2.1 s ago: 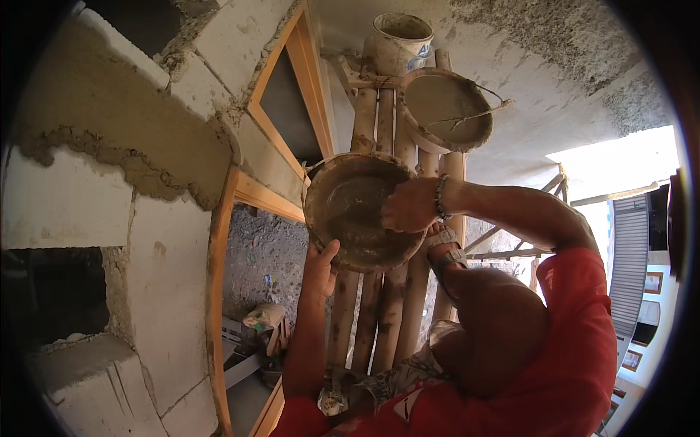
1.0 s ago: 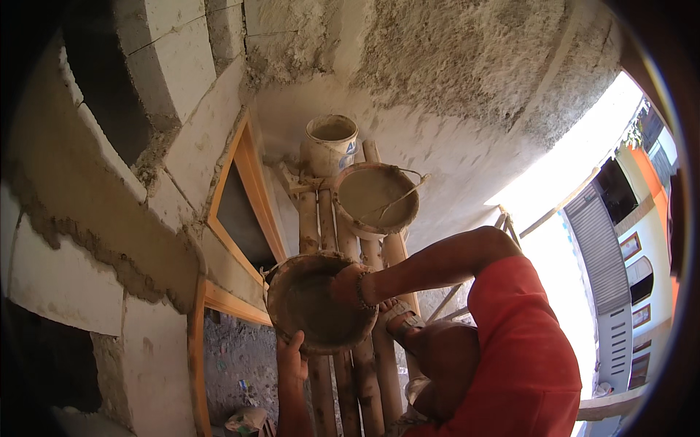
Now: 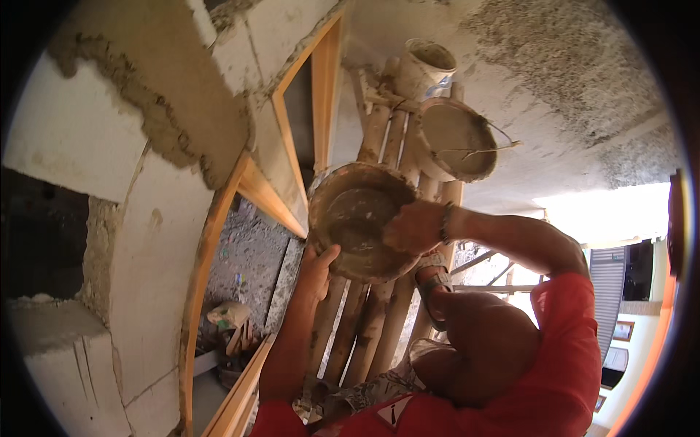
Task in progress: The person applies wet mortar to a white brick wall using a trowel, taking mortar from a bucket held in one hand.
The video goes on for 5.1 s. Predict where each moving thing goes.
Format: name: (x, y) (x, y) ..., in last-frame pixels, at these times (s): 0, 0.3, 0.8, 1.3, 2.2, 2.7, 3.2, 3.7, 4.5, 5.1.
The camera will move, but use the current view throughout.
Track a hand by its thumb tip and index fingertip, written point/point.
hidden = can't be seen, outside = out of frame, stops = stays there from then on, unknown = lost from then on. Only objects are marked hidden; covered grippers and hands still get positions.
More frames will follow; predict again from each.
mortar-caked bucket of wet mortar: (364, 222) (357, 231) (354, 233) (358, 233) (355, 232) (356, 233) (359, 233) (358, 233) (363, 223) (283, 323)
wooden-handled trowel: (377, 233) (378, 236) (348, 204) (352, 212) (358, 224) (356, 207) (368, 252) (374, 223) (378, 236) hidden
left hand: (338, 247)/(329, 229) (330, 254)/(323, 238) (324, 257)/(314, 238) (332, 257)/(322, 240) (326, 257)/(316, 238) (329, 256)/(323, 241) (333, 253)/(327, 239) (336, 252)/(329, 237) (344, 246)/(336, 232) (269, 350)/(263, 335)
right hand: (398, 244)/(395, 242) (391, 229)/(393, 225) (373, 218)/(374, 214) (378, 239)/(386, 233) (377, 242)/(380, 238) (388, 209)/(393, 207) (395, 252)/(396, 249) (398, 228)/(402, 224) (403, 248)/(397, 237) (321, 303)/(307, 302)

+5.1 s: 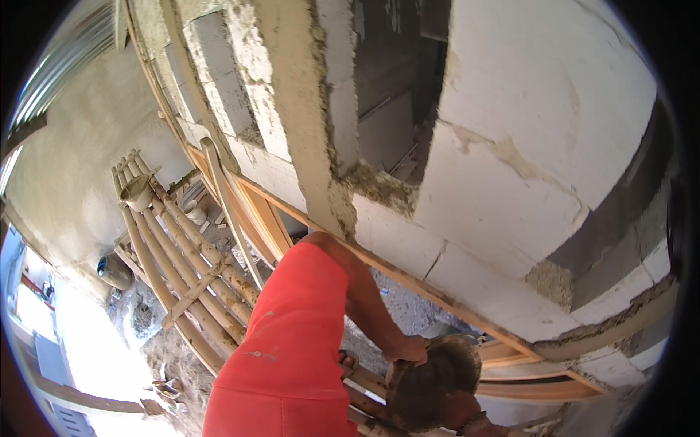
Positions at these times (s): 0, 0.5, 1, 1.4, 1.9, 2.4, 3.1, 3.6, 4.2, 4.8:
mortar-caked bucket of wet mortar: (433, 382) (395, 328) (365, 326) (336, 320) (270, 304) (243, 313) (245, 326) (243, 316) (242, 301) (237, 307)
wooden-handled trowel: hidden hidden (380, 332) (331, 327) (283, 312) (288, 302) (347, 313) (340, 326) (337, 320) (328, 326)
left hand: (413, 366)/(422, 362) (358, 330)/(365, 326) (329, 330)/(337, 321) (305, 338)/(311, 332) (252, 332)/(251, 324) (232, 341)/(230, 335) (233, 353)/(234, 350) (231, 342)/(229, 342) (228, 328)/(226, 328) (224, 332)/(222, 333)
right hand: (440, 412)/(439, 401) (401, 346)/(403, 344) (386, 342)/(391, 339) (345, 343)/(351, 342) (306, 324)/(307, 319) (296, 311)/(288, 295) (362, 325)/(372, 319) (354, 329)/(363, 327) (350, 328)/(356, 321) (335, 331)/(346, 324)

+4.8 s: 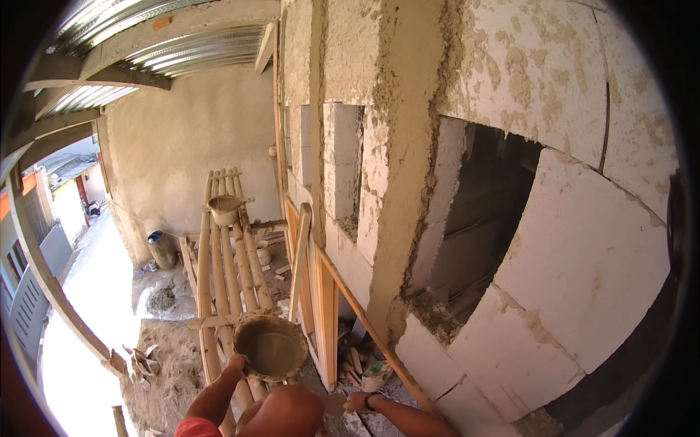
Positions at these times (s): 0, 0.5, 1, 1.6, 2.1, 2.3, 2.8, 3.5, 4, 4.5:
mortar-caked bucket of wet mortar: (270, 349) (280, 348) (280, 343) (282, 353) (288, 348) (275, 350) (280, 350) (276, 356) (276, 361) (281, 360)
wooden-handled trowel: (338, 404) (337, 377) (337, 343) (289, 358) (290, 327) (276, 350) (286, 332) (290, 356) (288, 341) (275, 366)
left hand: (246, 359)/(243, 359) (259, 359)/(259, 361) (262, 359)/(264, 362) (264, 369)/(263, 362) (269, 364)/(271, 358) (258, 365)/(259, 358) (261, 368)/(262, 357) (258, 370)/(259, 357) (254, 375)/(257, 367) (259, 371)/(262, 361)
right hand: (341, 411)/(354, 410) (348, 397)/(354, 393) (350, 359)/(357, 354) (300, 370)/(305, 369) (300, 336)/(303, 337) (283, 357)/(287, 358) (297, 341)/(301, 343) (297, 367)/(299, 368) (302, 354)/(303, 351) (283, 375)/(287, 374)

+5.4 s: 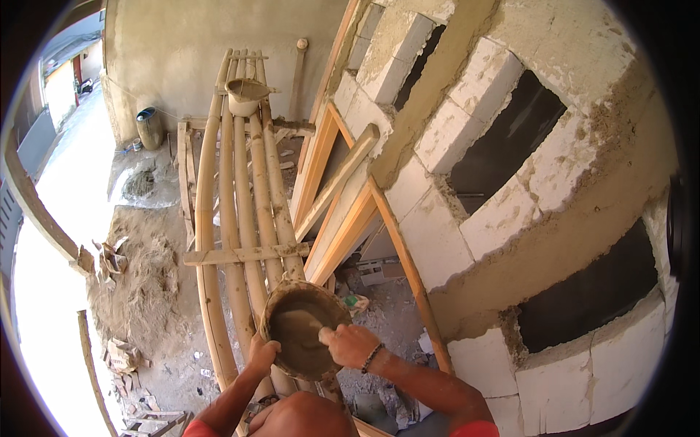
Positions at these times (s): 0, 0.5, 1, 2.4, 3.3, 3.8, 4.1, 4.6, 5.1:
wooden-handled trowel: (308, 327) (315, 329) (331, 328) (353, 345) (345, 337) (317, 351) (333, 327) (481, 231) (336, 327)
right hand: (333, 344)/(334, 341) (333, 345)/(335, 344) (359, 349)/(360, 341) (403, 374)/(409, 351) (368, 357)/(365, 344) (346, 371)/(344, 354) (375, 353)/(376, 329) (487, 265)/(495, 256) (360, 345)/(357, 337)

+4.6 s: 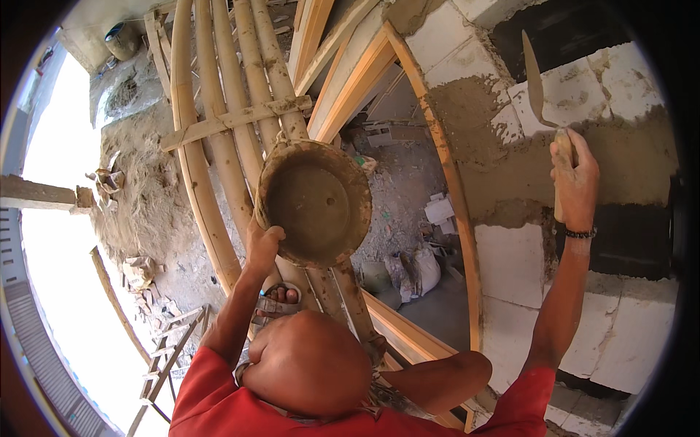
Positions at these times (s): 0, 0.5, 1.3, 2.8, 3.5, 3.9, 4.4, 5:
wooden-handled trowel: (538, 98) (347, 194) (330, 182) (326, 205) (503, 53) (351, 181) (318, 217) (370, 87)
right hand: (544, 143)/(550, 135) (376, 218)/(372, 207) (394, 214)/(393, 182) (365, 230)/(362, 208) (500, 59)/(503, 55) (394, 193)/(391, 180) (352, 237)/(344, 219) (439, 117)/(433, 95)

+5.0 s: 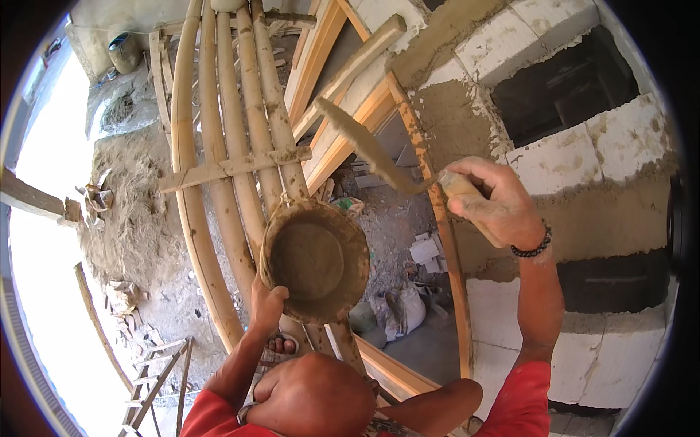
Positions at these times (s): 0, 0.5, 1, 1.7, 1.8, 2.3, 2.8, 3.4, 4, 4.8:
mortar-caked bucket of wet mortar: (314, 261) (311, 261) (330, 265) (339, 272) (339, 276) (356, 279) (384, 277) (361, 272) (370, 283) (389, 275)
wooden-handled trowel: (388, 166) (482, 137) (357, 267) (446, 282) (474, 262) (440, 285) (374, 297) (495, 294) (457, 287) (447, 284)
left hand: (283, 290)/(280, 268) (281, 292)/(278, 265) (300, 294)/(294, 259) (302, 298)/(300, 258) (304, 300)/(304, 262) (320, 302)/(318, 259) (346, 298)/(347, 260) (320, 295)/(322, 255) (333, 302)/(336, 256) (346, 291)/(351, 248)
right hand: (451, 203)/(446, 177) (477, 147)/(476, 133) (374, 280)/(369, 270) (500, 331)/(504, 296) (521, 296)/(517, 273) (476, 320)/(479, 296) (400, 323)/(398, 303) (549, 337)/(553, 306) (494, 320)/(497, 298) (481, 327)/(492, 297)

